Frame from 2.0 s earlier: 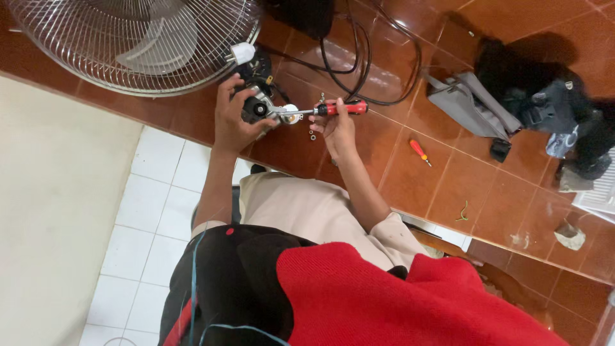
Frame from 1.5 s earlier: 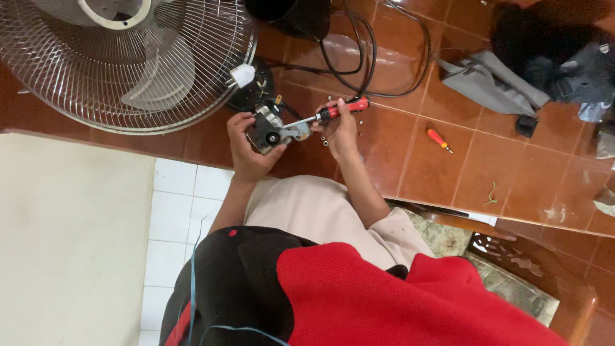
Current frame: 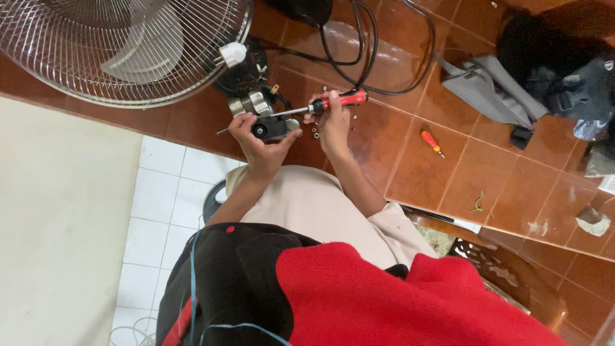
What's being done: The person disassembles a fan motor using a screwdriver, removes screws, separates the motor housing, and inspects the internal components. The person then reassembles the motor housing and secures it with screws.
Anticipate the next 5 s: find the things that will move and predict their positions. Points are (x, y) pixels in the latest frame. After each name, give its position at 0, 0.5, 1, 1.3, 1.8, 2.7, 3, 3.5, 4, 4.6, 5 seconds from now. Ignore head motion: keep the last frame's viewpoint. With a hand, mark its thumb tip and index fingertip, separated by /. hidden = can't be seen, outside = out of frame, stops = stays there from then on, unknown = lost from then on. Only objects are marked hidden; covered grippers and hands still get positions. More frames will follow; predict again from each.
large red and black screwdriver: (322, 105) (330, 102) (317, 103) (318, 101) (325, 96) (323, 105) (321, 107) (318, 108) (328, 108) (319, 117) (305, 124)
left hand: (298, 133)/(253, 117) (283, 141)/(250, 110) (273, 152)/(260, 108) (277, 155)/(264, 115) (276, 156)/(263, 117) (281, 158)/(268, 118) (281, 159)/(267, 119) (300, 149)/(260, 116) (283, 148)/(259, 121) (279, 153)/(264, 121) (279, 152)/(266, 122)
right hand: (336, 94)/(323, 98) (345, 89)/(332, 94) (318, 94)/(317, 96) (326, 87)/(318, 95) (344, 81)/(321, 84) (315, 97)/(323, 97) (309, 103)/(321, 98) (302, 107)/(310, 105) (319, 100)/(325, 100) (303, 112)/(311, 110) (286, 125)/(294, 119)

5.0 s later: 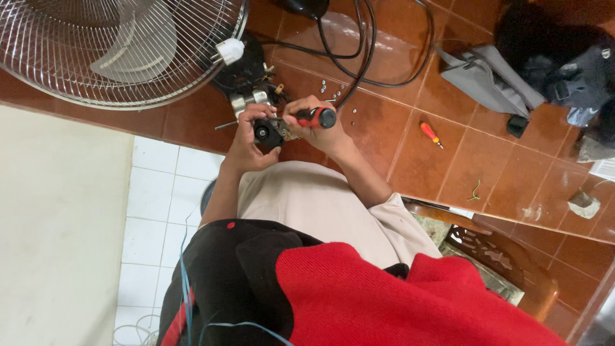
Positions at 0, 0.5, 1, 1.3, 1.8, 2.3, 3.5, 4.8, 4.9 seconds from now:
large red and black screwdriver: (305, 118) (288, 128) (288, 116) (293, 112) (289, 120) (285, 108) (288, 105) (299, 83) (300, 82)
black plastic gearbox: (267, 135) (263, 133) (267, 132) (268, 133) (268, 129) (303, 151) stops
left hand: (279, 147)/(264, 117) (277, 145)/(264, 114) (278, 146)/(270, 117) (278, 147)/(271, 118) (262, 137)/(269, 118) (269, 121)/(280, 115) (275, 118)/(277, 113) (285, 113)/(282, 100) (284, 108)/(282, 95)
right hand: (285, 120)/(293, 113) (267, 138)/(278, 120) (273, 126)/(289, 102) (276, 119)/(289, 101) (277, 129)/(283, 114) (278, 124)/(277, 96) (263, 117)/(278, 78) (295, 59)/(302, 53) (306, 53)/(308, 51)

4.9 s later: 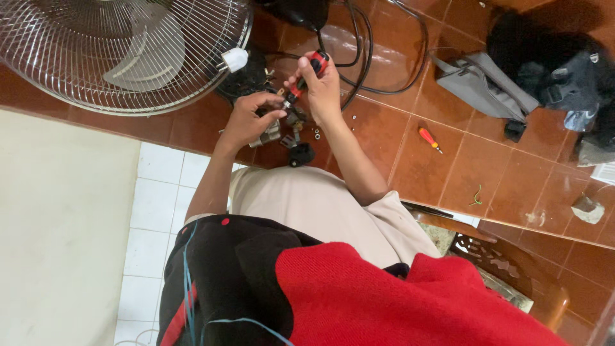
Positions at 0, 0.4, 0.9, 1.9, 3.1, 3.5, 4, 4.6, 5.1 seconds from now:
large red and black screwdriver: (298, 87) (312, 93) (356, 111) (379, 107) (403, 132) stops
front motor housing with rotor and shaft: (257, 141) (257, 141) (257, 141) (257, 141) (257, 141) (257, 141) (270, 113) (283, 120) (282, 116)
square stator with copper windings: (255, 111) (255, 111) (255, 111) (255, 111) (255, 111) (255, 111) (284, 115) (294, 119) (294, 114)
rear metal motor housing: (273, 131) (273, 131) (273, 131) (273, 131) (273, 131) (273, 131) (291, 111) (303, 112) (303, 108)
left hand: (283, 114)/(281, 101) (282, 114)/(280, 105) (285, 115)/(283, 107) (283, 115)/(281, 109) (308, 138)/(308, 137) (314, 142)/(314, 137) (299, 147)/(290, 114) (293, 140)/(284, 96) (289, 135)/(282, 96)
right hand: (304, 60)/(306, 59) (330, 67)/(322, 77) (362, 92)/(355, 97) (369, 112)/(390, 94) (335, 128)/(337, 125) (350, 126)/(353, 121) (298, 134)/(296, 96) (304, 137)/(288, 87) (305, 132)/(291, 89)

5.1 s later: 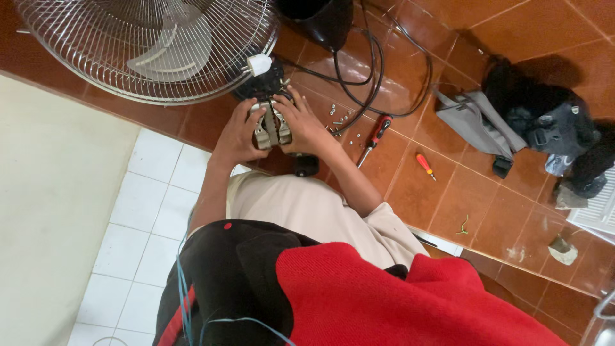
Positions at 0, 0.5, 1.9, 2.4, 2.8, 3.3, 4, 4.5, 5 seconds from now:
front motor housing with rotor and shaft: (260, 126) (262, 125) (260, 125) (265, 128) (254, 146) (259, 139) (262, 134) (236, 123) (219, 128)
square stator with copper windings: (271, 124) (271, 125) (274, 119) (278, 124) (275, 137) (279, 132) (284, 133) (271, 132) (273, 129)
rear metal motor housing: (283, 123) (285, 118) (283, 127) (288, 132) (281, 151) (285, 146) (289, 142) stops
left hand: (267, 148)/(264, 109) (267, 149)/(262, 109) (264, 146)/(233, 117) (271, 133)/(255, 109) (271, 161)/(244, 123) (273, 159)/(251, 121) (272, 158)/(254, 117) (238, 139)/(228, 104) (190, 129)/(221, 106)
right hand: (283, 146)/(274, 104) (284, 147)/(275, 102) (282, 133)/(283, 93) (283, 131)/(288, 98) (280, 165)/(278, 110) (281, 162)/(278, 108) (282, 163)/(283, 107) (281, 158)/(287, 109) (285, 155)/(291, 106)

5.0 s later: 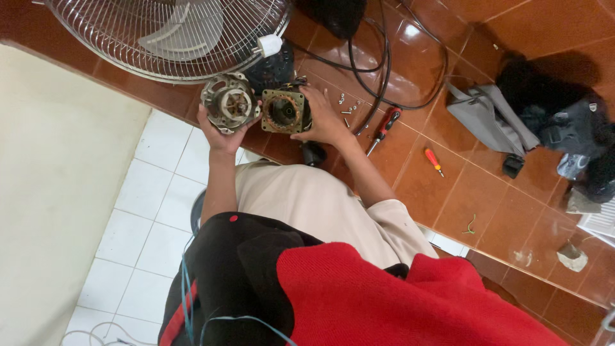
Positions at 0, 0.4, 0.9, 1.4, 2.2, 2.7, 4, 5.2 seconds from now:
front motor housing with rotor and shaft: (230, 102) (236, 108) (235, 110) (238, 112) stops
square stator with copper windings: (283, 111) (282, 111) (278, 112) (299, 92) (324, 87) (305, 100) (287, 118) (312, 98)
rear metal motor housing: (306, 114) (283, 125) stops
left hand: (200, 104)/(232, 83) (208, 110)/(232, 93) (206, 116)/(232, 96) (209, 117)/(236, 96) (209, 122)/(237, 100) (206, 123)/(236, 101) (207, 123)/(235, 100) (219, 109)/(236, 103)
right hand: (294, 138)/(301, 87) (292, 140)/(303, 85) (285, 138)/(274, 91) (304, 114)/(305, 75) (346, 89)/(328, 76) (307, 123)/(309, 82) (289, 143)/(287, 101) (324, 105)/(315, 89)

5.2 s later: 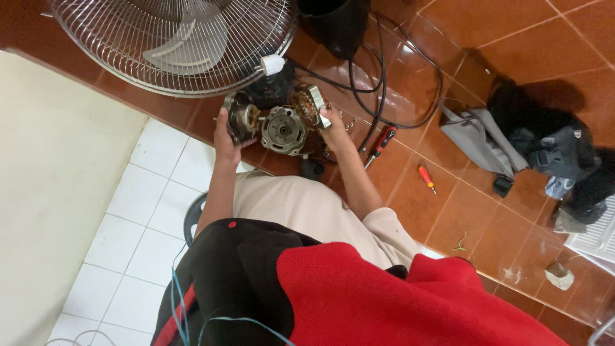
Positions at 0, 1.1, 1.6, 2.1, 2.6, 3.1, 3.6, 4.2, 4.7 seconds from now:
square stator with copper windings: (311, 106) (310, 103) (310, 103) (309, 104) (286, 122) (285, 123) (287, 121) (283, 117) (286, 115)
rear metal motor housing: (284, 130) (284, 130) (284, 130) (284, 130) (268, 128) (269, 117) (273, 112) (267, 115) (267, 123)
left hand: (222, 111)/(238, 108) (236, 135)/(230, 135) (251, 137)/(249, 136) (263, 133)/(260, 140) (265, 125)/(269, 129) (261, 122)/(268, 128) (260, 122)/(270, 127) (258, 122)/(269, 129) (261, 127)/(272, 125)
right hand: (324, 112)/(315, 98) (322, 106)/(311, 99) (320, 108)/(311, 95) (316, 110)/(315, 91) (288, 146)/(294, 101) (286, 146)/(289, 106) (286, 143)/(291, 100) (284, 141)/(284, 95) (284, 140)/(290, 95)

